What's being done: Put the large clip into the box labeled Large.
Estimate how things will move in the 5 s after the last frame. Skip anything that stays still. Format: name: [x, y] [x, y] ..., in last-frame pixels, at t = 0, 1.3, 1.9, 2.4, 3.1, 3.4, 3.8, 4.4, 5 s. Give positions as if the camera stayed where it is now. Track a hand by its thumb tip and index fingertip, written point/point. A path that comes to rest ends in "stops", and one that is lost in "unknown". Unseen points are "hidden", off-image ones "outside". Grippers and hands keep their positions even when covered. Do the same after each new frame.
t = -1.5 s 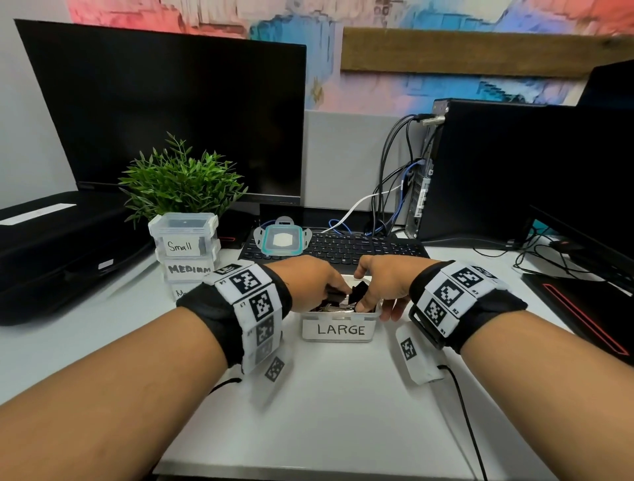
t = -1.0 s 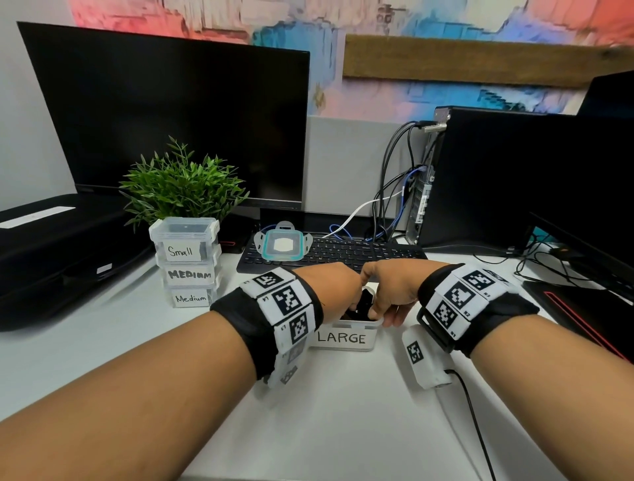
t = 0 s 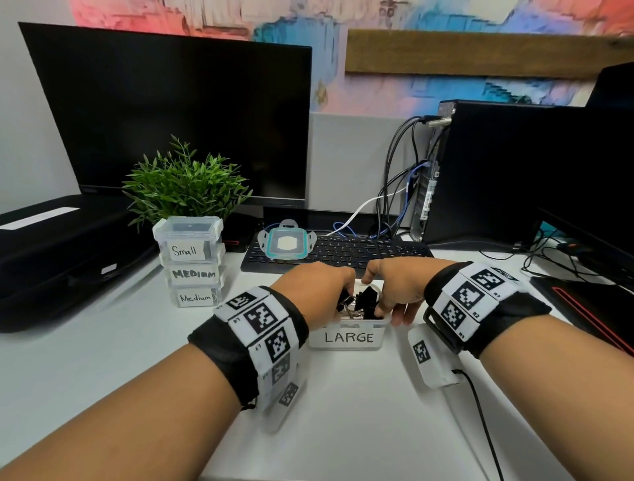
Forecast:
clear plastic box labeled LARGE: [349, 327] [349, 327] [352, 332] [354, 336] [353, 341] [353, 343] stops
large black binder clip: [345, 297] [346, 297] [341, 302] [339, 304] [335, 310] [336, 311] [339, 307] stops
left hand: [339, 311]/[352, 288] [355, 318]/[354, 283] [329, 316]/[329, 299] [324, 318]/[331, 300] [323, 310]/[330, 307] [332, 293]/[334, 305] [339, 309]/[335, 301] [338, 310]/[350, 307] [334, 297]/[358, 298]
right hand: [382, 312]/[364, 285] [355, 301]/[353, 292] [346, 309]/[341, 305] [347, 306]/[346, 309] [340, 317]/[343, 318] [339, 318]/[348, 316] [379, 327]/[359, 324] [370, 335]/[345, 327] [367, 326]/[380, 328]

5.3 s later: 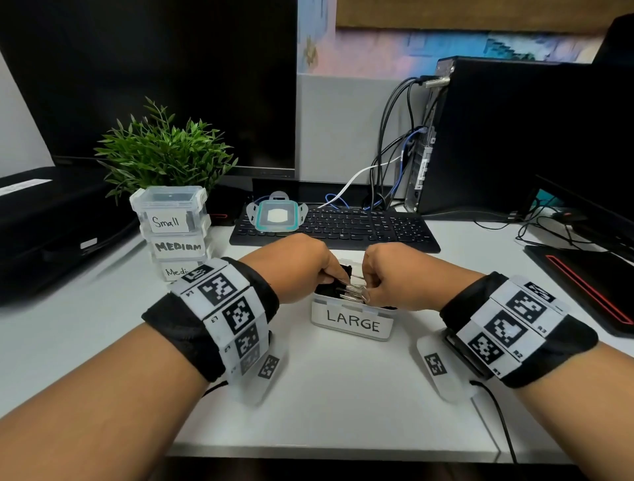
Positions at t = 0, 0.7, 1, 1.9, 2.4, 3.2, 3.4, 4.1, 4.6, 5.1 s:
clear plastic box labeled LARGE: [354, 311] [371, 314] [371, 314] [371, 314] [371, 314] [371, 314] [367, 308] [352, 314] [338, 321] [327, 320]
large black binder clip: [337, 279] hidden hidden hidden hidden [351, 281] [350, 282] [336, 279] [316, 280] [326, 275]
left hand: [331, 273]/[355, 276] [347, 277]/[347, 278] [351, 274]/[358, 272] [360, 278]/[359, 270] [359, 276]/[359, 276] [357, 290]/[345, 286] [356, 286]/[357, 285] [336, 283]/[331, 283] [318, 289]/[330, 288] [318, 267]/[303, 260]
right hand: [363, 295]/[376, 294] [365, 294]/[381, 297] [365, 295]/[384, 298] [377, 297]/[392, 299] [374, 296]/[380, 295] [363, 291]/[370, 295] [369, 296]/[359, 298] [341, 302]/[347, 286] [353, 271]/[349, 264] [339, 279]/[332, 270]

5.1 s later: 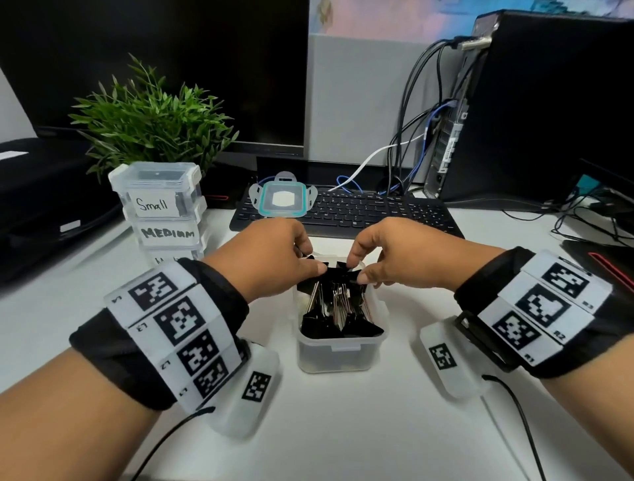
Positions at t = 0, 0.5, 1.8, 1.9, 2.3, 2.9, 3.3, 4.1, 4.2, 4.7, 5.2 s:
clear plastic box labeled LARGE: [339, 327] [339, 326] [327, 316] [326, 314] [330, 309] [326, 304] [323, 308] stops
large black binder clip: [339, 273] [339, 275] [326, 252] [328, 255] [336, 255] [346, 261] stops
left hand: [330, 264]/[312, 254] [325, 270]/[307, 265] [338, 312]/[306, 276] [332, 311]/[309, 267] [313, 294]/[336, 257] [310, 281]/[316, 254] [320, 271]/[306, 263] [307, 267]/[306, 275] [310, 265]/[315, 273] [307, 264]/[313, 271] [296, 272]/[314, 284]
right hand: [353, 277]/[345, 266] [354, 279]/[339, 265] [326, 264]/[304, 247] [328, 266]/[322, 249] [329, 264]/[333, 250] [338, 263]/[346, 251] [336, 266]/[335, 255] [331, 271]/[332, 259] [334, 265]/[330, 255] [332, 263]/[324, 253] [331, 274]/[330, 267]

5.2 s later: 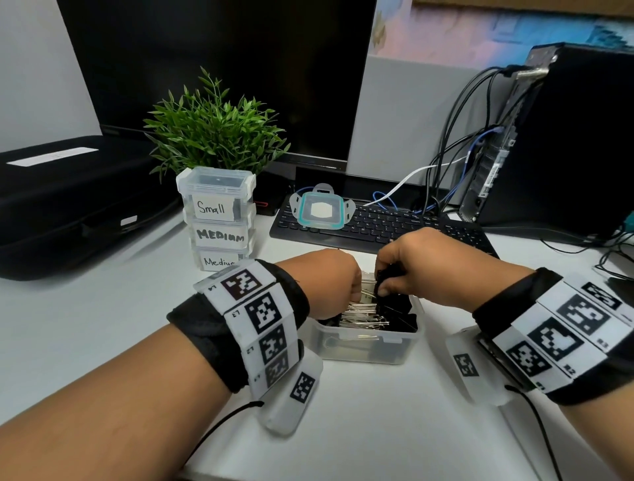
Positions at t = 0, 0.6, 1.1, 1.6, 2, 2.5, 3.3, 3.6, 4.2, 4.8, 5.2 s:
clear plastic box labeled LARGE: [366, 328] [366, 328] [366, 328] [404, 317] [426, 312] [424, 307] [448, 314] [439, 310] [436, 320] [435, 314] [431, 318]
large black binder clip: hidden hidden hidden hidden [348, 261] [349, 246] hidden hidden [414, 275] [441, 243] [434, 265]
large black binder clip: [391, 277] [387, 289] hidden hidden hidden hidden hidden hidden hidden hidden hidden
left hand: [340, 285]/[356, 299] [342, 270]/[347, 268] [344, 272]/[335, 271] [379, 264]/[381, 266] [350, 273]/[362, 242] [338, 258]/[330, 254] [472, 301]/[428, 274] [430, 297]/[405, 269] [386, 277]/[392, 273] [403, 278]/[409, 251] [416, 288]/[431, 245]
right hand: [375, 290]/[374, 283] [390, 276]/[371, 275] [363, 299]/[377, 295] [404, 311]/[401, 286] [425, 307]/[427, 286] [429, 298]/[424, 277] [447, 275]/[433, 269] [457, 281]/[447, 280] [422, 297]/[422, 291] [466, 234]/[450, 238] [441, 262]/[441, 265]

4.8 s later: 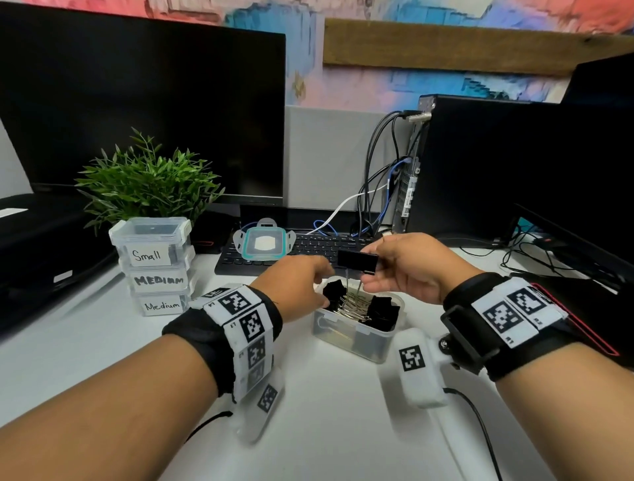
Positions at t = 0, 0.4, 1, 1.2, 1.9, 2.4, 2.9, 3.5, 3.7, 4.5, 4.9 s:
clear plastic box labeled LARGE: [358, 324] [356, 329] [355, 332] [353, 330] [347, 328] [347, 328] [345, 324] [343, 326] [343, 327] stops
large black binder clip: [357, 263] [357, 282] [352, 286] [351, 284] [341, 288] stops
left hand: [331, 297]/[335, 272] [342, 304]/[354, 265] [340, 305]/[352, 264] [342, 309]/[342, 272] [342, 318]/[321, 294] [339, 315]/[322, 287] [342, 314]/[327, 270] [336, 313]/[330, 271] [337, 311]/[326, 259] [326, 303]/[324, 280] [326, 306]/[324, 274]
right hand: [376, 253]/[362, 257] [362, 279]/[362, 281] [353, 289]/[363, 288] [354, 289]/[357, 282] [343, 289]/[354, 284] [344, 283]/[350, 281] [349, 284]/[347, 284] [348, 292]/[346, 283] [345, 289]/[348, 284] [347, 280]/[346, 280] [348, 284]/[349, 283]

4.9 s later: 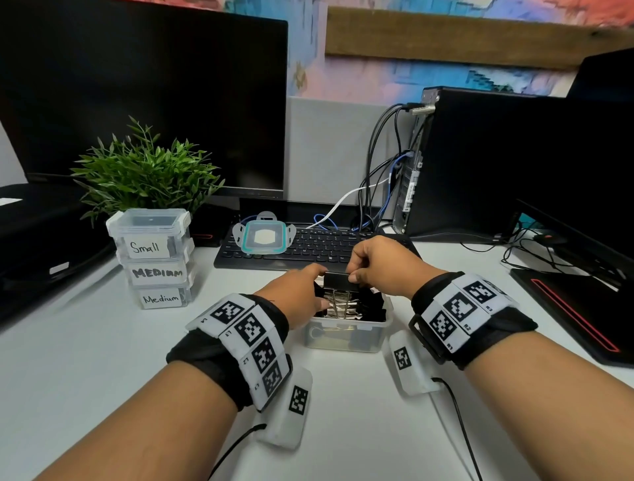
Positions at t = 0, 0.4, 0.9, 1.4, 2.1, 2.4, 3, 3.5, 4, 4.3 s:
left hand: [327, 300]/[325, 268] [327, 299]/[323, 268] [325, 301]/[331, 270] [320, 299]/[323, 278] [320, 296]/[330, 280] [318, 297]/[338, 264] [318, 298]/[326, 276] [320, 299]/[324, 273] [318, 298]/[326, 279] [320, 296]/[330, 276]
right hand: [350, 278]/[350, 277] [358, 273]/[350, 275] [350, 286]/[347, 278] [346, 280]/[342, 275] [347, 281]/[339, 279] [352, 290]/[340, 279] [347, 292]/[336, 280] [347, 292]/[333, 279] [341, 279]/[343, 281] [343, 277]/[345, 279]

